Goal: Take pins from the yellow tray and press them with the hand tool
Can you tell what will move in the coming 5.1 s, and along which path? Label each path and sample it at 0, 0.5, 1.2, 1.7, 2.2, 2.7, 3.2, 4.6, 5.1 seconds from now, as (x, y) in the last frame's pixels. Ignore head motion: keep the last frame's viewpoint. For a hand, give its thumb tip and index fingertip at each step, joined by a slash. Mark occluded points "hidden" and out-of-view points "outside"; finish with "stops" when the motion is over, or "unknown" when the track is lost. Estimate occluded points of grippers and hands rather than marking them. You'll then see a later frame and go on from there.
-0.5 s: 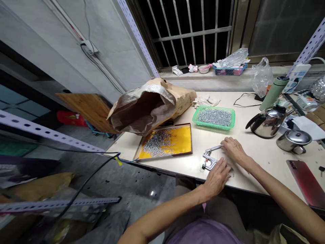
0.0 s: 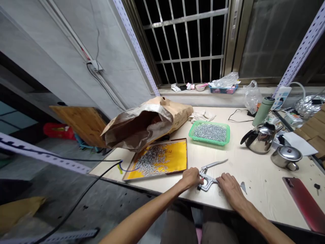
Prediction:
silver hand press pliers: (209, 178) (211, 179) (211, 179) (210, 180) (211, 181) (212, 179) (217, 177) (210, 182) (208, 183)
left hand: (201, 183)/(198, 182) (191, 133)/(191, 132) (166, 159)/(168, 161) (206, 182)/(201, 187) (210, 187)/(202, 188) (211, 187)/(202, 189) (215, 184)/(215, 173) (205, 184)/(208, 181) (165, 160)/(166, 163)
right hand: (222, 180)/(218, 182) (223, 182)/(219, 181) (224, 182)/(219, 181) (224, 183)/(220, 184) (224, 183)/(220, 184) (221, 188)/(217, 162) (221, 185)/(222, 173) (217, 175)/(217, 176) (216, 185)/(214, 183)

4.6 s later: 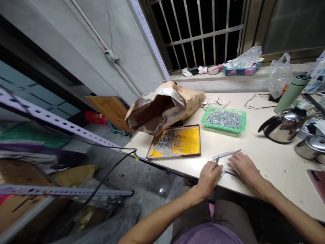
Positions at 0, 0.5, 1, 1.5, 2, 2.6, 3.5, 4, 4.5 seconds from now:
silver hand press pliers: (222, 167) (220, 167) (220, 163) (221, 167) (222, 167) (220, 168) (220, 166) (228, 165) (228, 168)
left hand: (217, 167)/(220, 165) (179, 144)/(180, 147) (182, 145)/(183, 146) (210, 168)/(210, 169) (213, 170)/(210, 173) (215, 173)/(210, 174) (213, 170)/(208, 174) (225, 172)/(227, 158) (226, 170)/(225, 165)
right hand: (229, 160)/(229, 162) (228, 169)/(225, 167) (211, 170)/(214, 174) (224, 120)/(223, 114) (232, 164)/(228, 160) (231, 173)/(231, 175) (229, 171)/(230, 160) (232, 174)/(232, 162) (232, 170)/(232, 167)

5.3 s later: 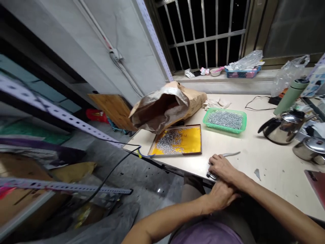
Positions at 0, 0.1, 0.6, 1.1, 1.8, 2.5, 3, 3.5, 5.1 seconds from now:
silver hand press pliers: (219, 167) (217, 167) (217, 167) (218, 166) (219, 167) (219, 167) (219, 166) (226, 167) (216, 163)
left hand: (238, 197)/(239, 190) (232, 199)/(233, 196) (180, 146)/(180, 150) (181, 147)/(181, 150) (213, 170)/(208, 171) (213, 173)/(209, 173) (215, 173)/(208, 173) (223, 174)/(224, 164) (236, 186)/(240, 172)
right hand: (212, 167)/(212, 171) (209, 168)/(210, 172) (224, 118)/(225, 114) (227, 166)/(224, 167) (229, 173)/(229, 176) (226, 177)/(227, 156) (227, 174)/(228, 157) (228, 173)/(228, 162) (210, 165)/(210, 171)

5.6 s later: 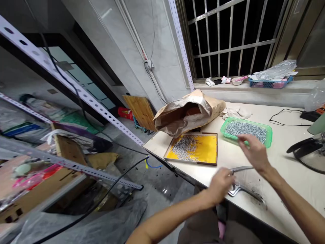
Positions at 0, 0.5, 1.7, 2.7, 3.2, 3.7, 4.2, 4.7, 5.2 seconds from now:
silver hand press pliers: (238, 184) (236, 182) (238, 184) (238, 183) (246, 183) (249, 185) (241, 180) (237, 179) (237, 181)
left hand: (230, 179)/(234, 180) (196, 157)/(195, 160) (229, 186)/(223, 188) (232, 186)/(223, 189) (240, 191)/(242, 180) (246, 189)/(245, 181) (251, 196)/(256, 186) (260, 214)/(261, 202) (225, 168)/(224, 164)
right hand: (240, 140)/(235, 137) (251, 169)/(245, 163) (256, 196)/(249, 194) (248, 196)/(245, 170) (248, 190)/(249, 180) (252, 188)/(252, 186) (254, 179)/(254, 177) (232, 177)/(229, 181) (234, 148)/(232, 150)

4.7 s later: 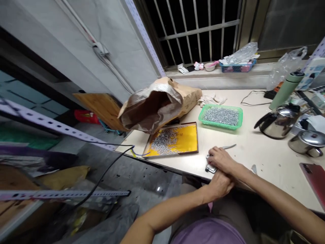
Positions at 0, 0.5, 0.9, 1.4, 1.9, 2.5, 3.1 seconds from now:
left hand: (236, 183)/(237, 173) (205, 152)/(205, 150) (174, 136)/(173, 138) (174, 136)/(176, 137) (207, 161)/(206, 163) (209, 163)/(207, 166) (210, 163)/(207, 165)
right hand: (212, 159)/(210, 163) (210, 132)/(209, 135) (215, 123)/(214, 120) (223, 156)/(221, 156) (228, 166)/(226, 167) stops

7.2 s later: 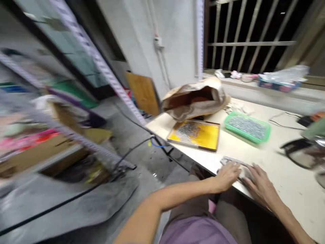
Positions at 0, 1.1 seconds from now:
right hand: (247, 178)/(244, 166) (251, 171)/(248, 172)

